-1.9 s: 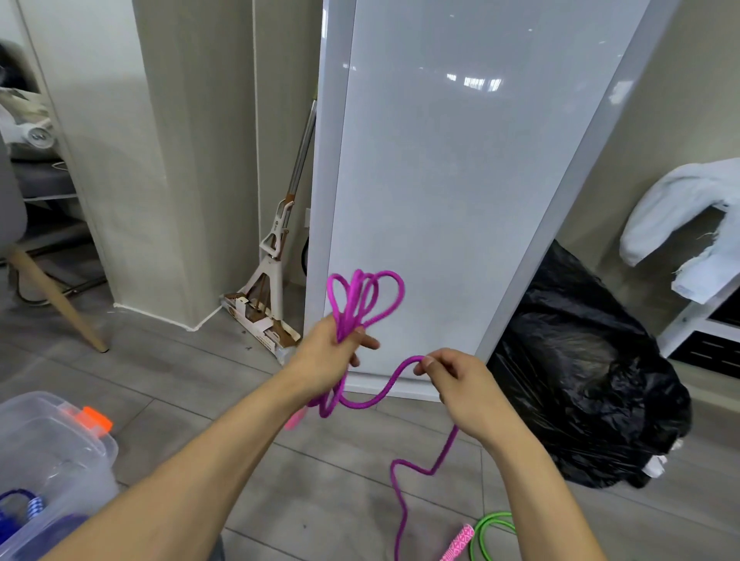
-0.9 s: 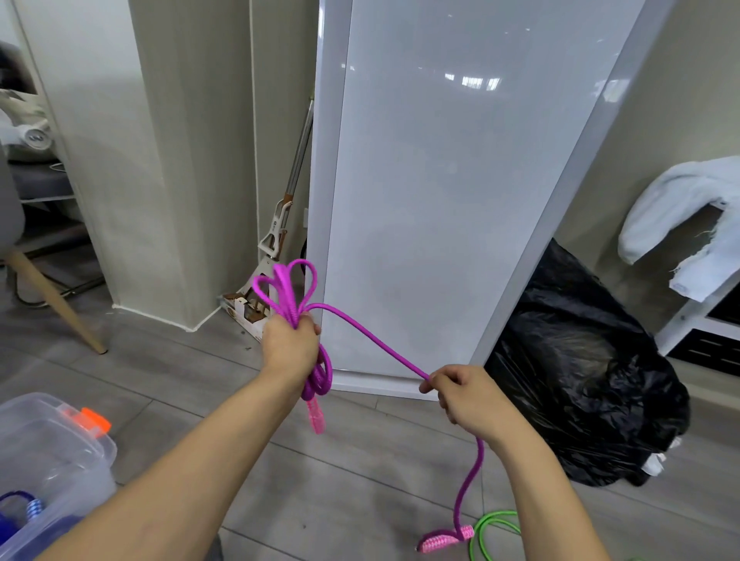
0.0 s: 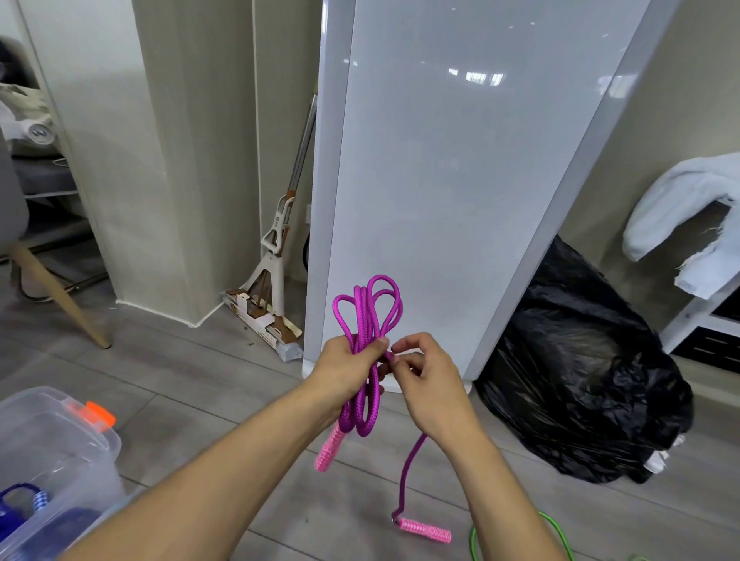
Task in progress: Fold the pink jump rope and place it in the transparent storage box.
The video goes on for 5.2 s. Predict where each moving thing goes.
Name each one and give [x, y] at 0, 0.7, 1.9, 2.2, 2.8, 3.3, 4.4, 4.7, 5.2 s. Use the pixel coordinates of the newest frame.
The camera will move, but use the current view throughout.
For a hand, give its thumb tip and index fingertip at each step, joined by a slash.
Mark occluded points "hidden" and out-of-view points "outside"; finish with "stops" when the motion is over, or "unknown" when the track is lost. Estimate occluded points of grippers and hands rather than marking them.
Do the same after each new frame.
pink jump rope: [365, 353] [314, 330] [431, 411] [398, 346] [380, 356] [406, 372] [380, 321] [348, 310] [382, 325]
left hand: [384, 339]/[387, 353] [321, 309]/[326, 317] [417, 411]/[412, 418] [378, 326]/[385, 332] [374, 350]/[372, 341] [405, 370]/[412, 365] [377, 327]/[381, 318] [348, 313]/[351, 301] [381, 335]/[386, 316]
right hand: [395, 359]/[389, 353] [403, 386]/[395, 407] [431, 357]/[429, 362] [417, 372]/[402, 375] [409, 369]/[406, 382] [427, 348]/[428, 359] [414, 371]/[406, 389] [443, 384]/[430, 395] [442, 330]/[440, 345]

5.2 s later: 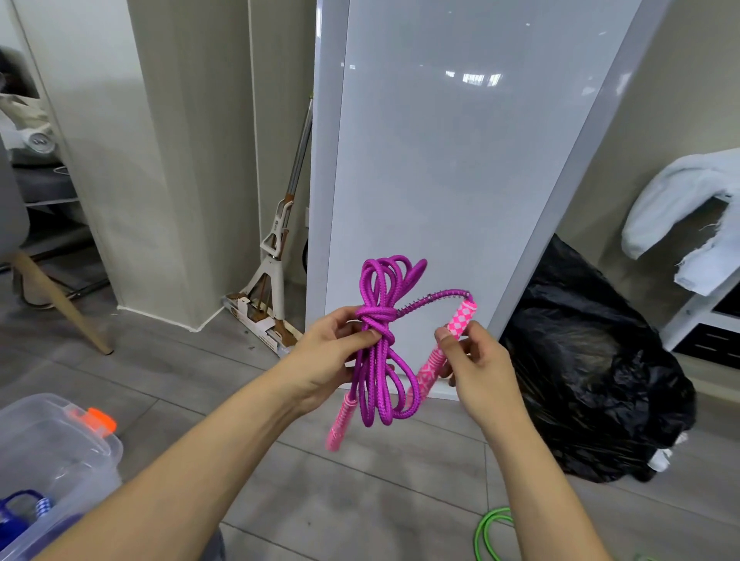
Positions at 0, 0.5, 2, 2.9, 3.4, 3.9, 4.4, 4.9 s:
pink jump rope: [379, 326] [395, 343] [299, 326] [263, 353] [345, 356] [352, 365] [203, 385] [19, 434]
left hand: [378, 337]/[383, 318] [393, 346]/[397, 321] [294, 297]/[302, 307] [252, 319]/[249, 324] [345, 351]/[350, 339] [345, 395]/[362, 343] [187, 430]/[194, 369] [23, 454]/[19, 421]
right hand: [440, 330]/[438, 345] [423, 358]/[424, 372] [331, 420]/[331, 376] [373, 440]/[380, 440] [425, 424]/[416, 395] [386, 390]/[382, 362] [239, 425]/[233, 379] [58, 466]/[30, 393]

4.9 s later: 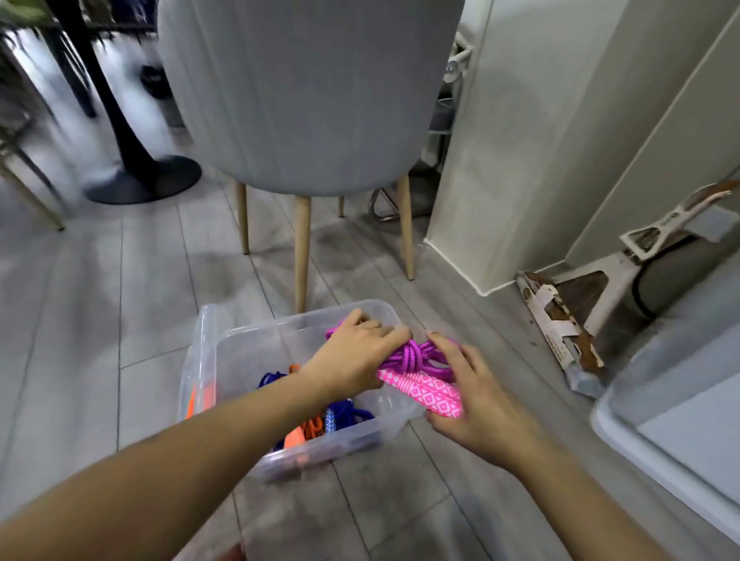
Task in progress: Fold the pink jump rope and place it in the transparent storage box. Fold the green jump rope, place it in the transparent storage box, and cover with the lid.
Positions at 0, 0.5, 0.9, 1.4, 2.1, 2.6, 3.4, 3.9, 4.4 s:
pink jump rope: [414, 368] [372, 369] [359, 400] [370, 407] [351, 370] stops
left hand: [396, 376]/[402, 344] [354, 346]/[369, 339] [348, 398]/[379, 386] [375, 384]/[384, 373] [585, 401]/[612, 366] outside outside outside outside
right hand: [425, 415]/[430, 331] [377, 385]/[384, 347] [381, 397]/[385, 397] [408, 396]/[405, 365] [638, 428]/[645, 375] outside outside outside outside

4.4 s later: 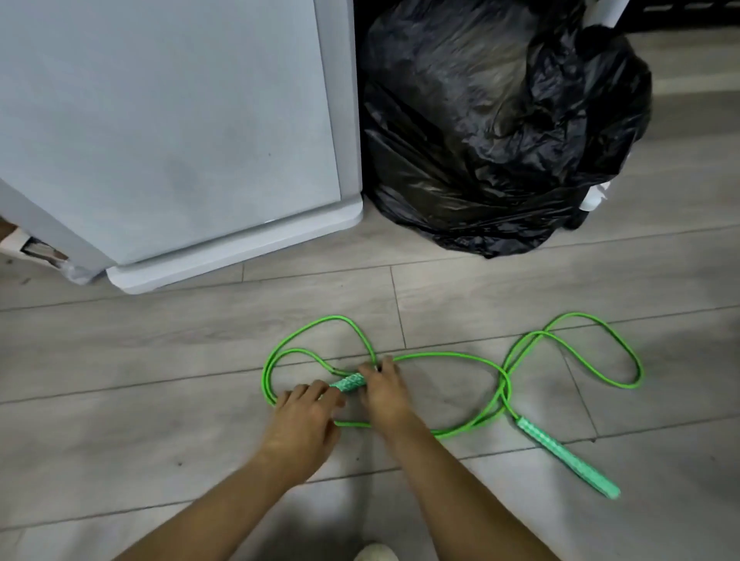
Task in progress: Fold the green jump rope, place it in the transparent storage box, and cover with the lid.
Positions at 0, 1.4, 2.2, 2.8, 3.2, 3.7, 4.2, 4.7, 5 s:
green jump rope: [445, 387] [326, 398] [261, 424] outside hidden hidden hidden hidden hidden
left hand: [328, 434]/[338, 419] [315, 483]/[327, 436] [197, 374]/[202, 383] [74, 385]/[108, 422] outside unknown
right hand: [368, 387]/[360, 366] [388, 423]/[390, 426] [322, 318]/[315, 378] unknown

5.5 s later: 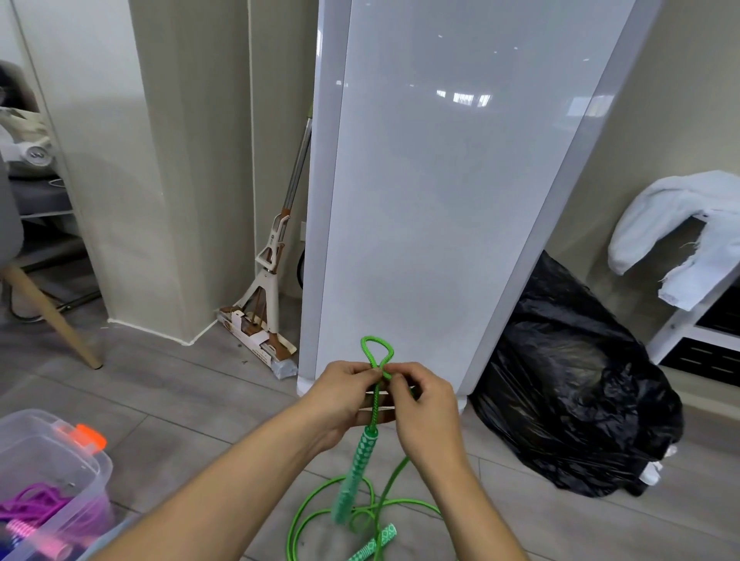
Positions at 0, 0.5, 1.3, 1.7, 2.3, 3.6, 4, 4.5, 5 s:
green jump rope: [372, 445] [347, 410] [377, 412] [388, 415] [370, 426] [377, 387] [371, 383] [355, 374] [335, 370]
left hand: [378, 371]/[396, 380] [326, 341]/[335, 340] [377, 360]/[384, 370] [395, 374]/[405, 386] [385, 383]/[386, 405] [376, 351]/[388, 360] [366, 345]/[379, 352] [350, 335]/[362, 340] [323, 322]/[332, 323]
right hand: [391, 379]/[376, 370] [377, 387]/[372, 396] [402, 374]/[401, 387] [403, 370]/[402, 383] [398, 377]/[401, 395] [410, 368]/[399, 373] [387, 384]/[386, 390] [390, 392]/[380, 397] [388, 408]/[389, 430]

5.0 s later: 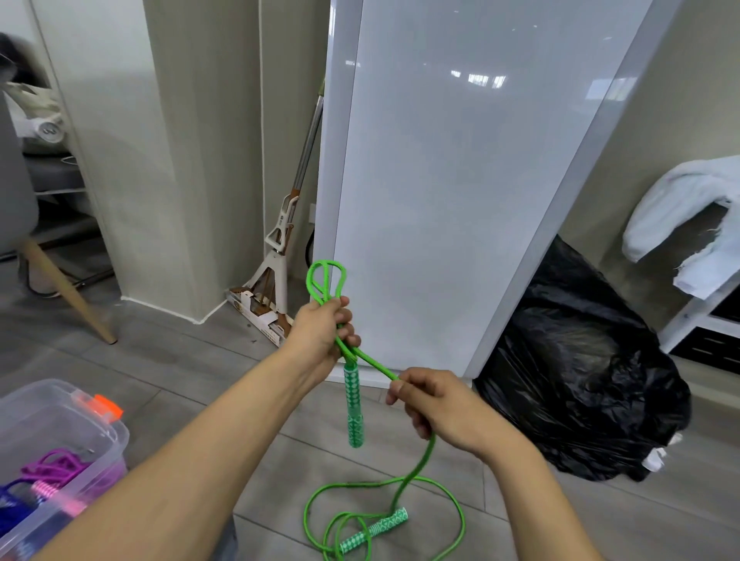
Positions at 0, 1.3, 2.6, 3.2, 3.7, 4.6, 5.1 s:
green jump rope: [345, 347] [390, 380] [382, 369] [331, 329] [317, 323] [398, 373] [341, 342]
left hand: [333, 299]/[342, 301] [393, 365]/[403, 370] [385, 349]/[393, 353] [329, 320]/[332, 315] [325, 303]/[329, 309] [418, 363]/[417, 379] [348, 325]/[347, 333]
right hand: [396, 384]/[396, 406] [408, 362]/[410, 376] [403, 354]/[402, 350] [388, 373]/[386, 384] [457, 362]/[459, 387] [426, 353]/[427, 355] [428, 376]/[433, 403]

